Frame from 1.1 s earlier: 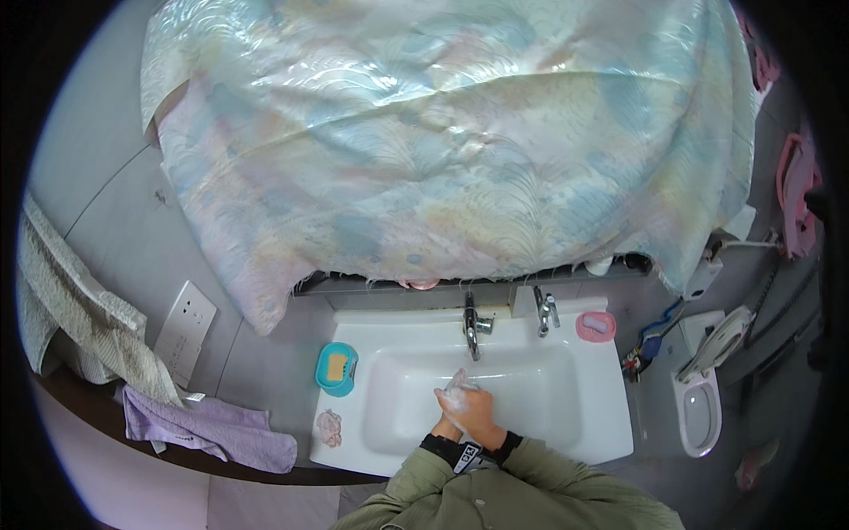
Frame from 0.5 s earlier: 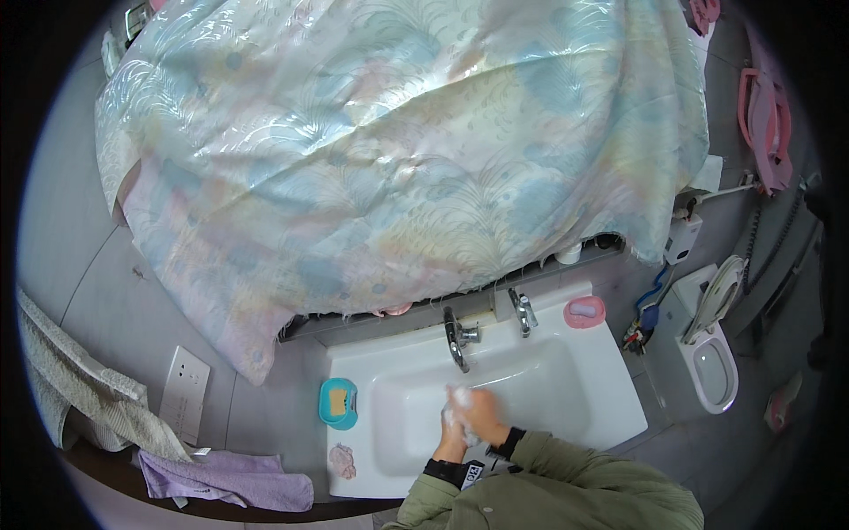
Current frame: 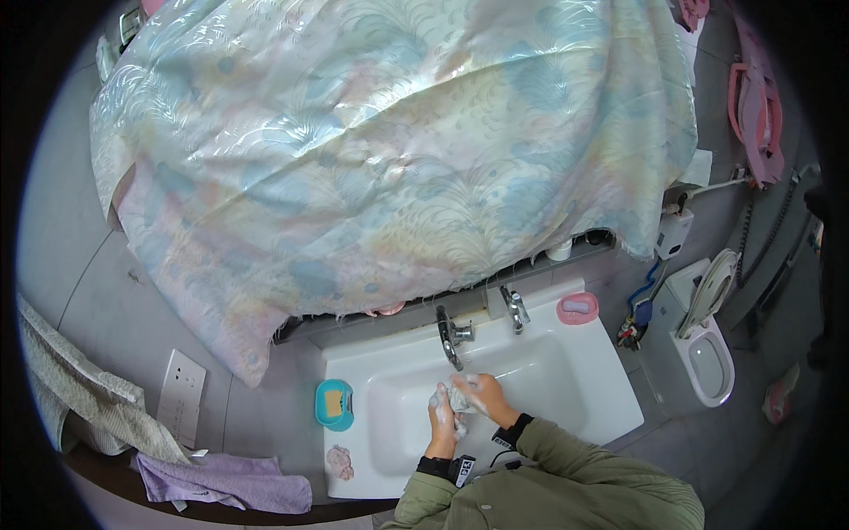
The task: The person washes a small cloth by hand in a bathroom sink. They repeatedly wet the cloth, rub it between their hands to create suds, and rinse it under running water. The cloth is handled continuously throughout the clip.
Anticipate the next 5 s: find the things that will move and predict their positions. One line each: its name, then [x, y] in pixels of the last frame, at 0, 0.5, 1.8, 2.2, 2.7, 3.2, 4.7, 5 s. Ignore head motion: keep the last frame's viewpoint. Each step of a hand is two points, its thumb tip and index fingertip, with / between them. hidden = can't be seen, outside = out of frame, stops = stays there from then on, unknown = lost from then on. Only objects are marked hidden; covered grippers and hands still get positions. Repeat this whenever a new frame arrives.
small soapy cloth: [456, 401] [432, 404] [434, 405] [439, 403] [459, 407] [442, 401] [464, 401] [465, 402]
right hand: [454, 386]/[463, 395] [434, 405]/[446, 401] [433, 406]/[445, 400] [435, 397]/[446, 398] [444, 392]/[455, 395] [440, 408]/[450, 405] [452, 383]/[457, 384] [449, 387]/[454, 390]

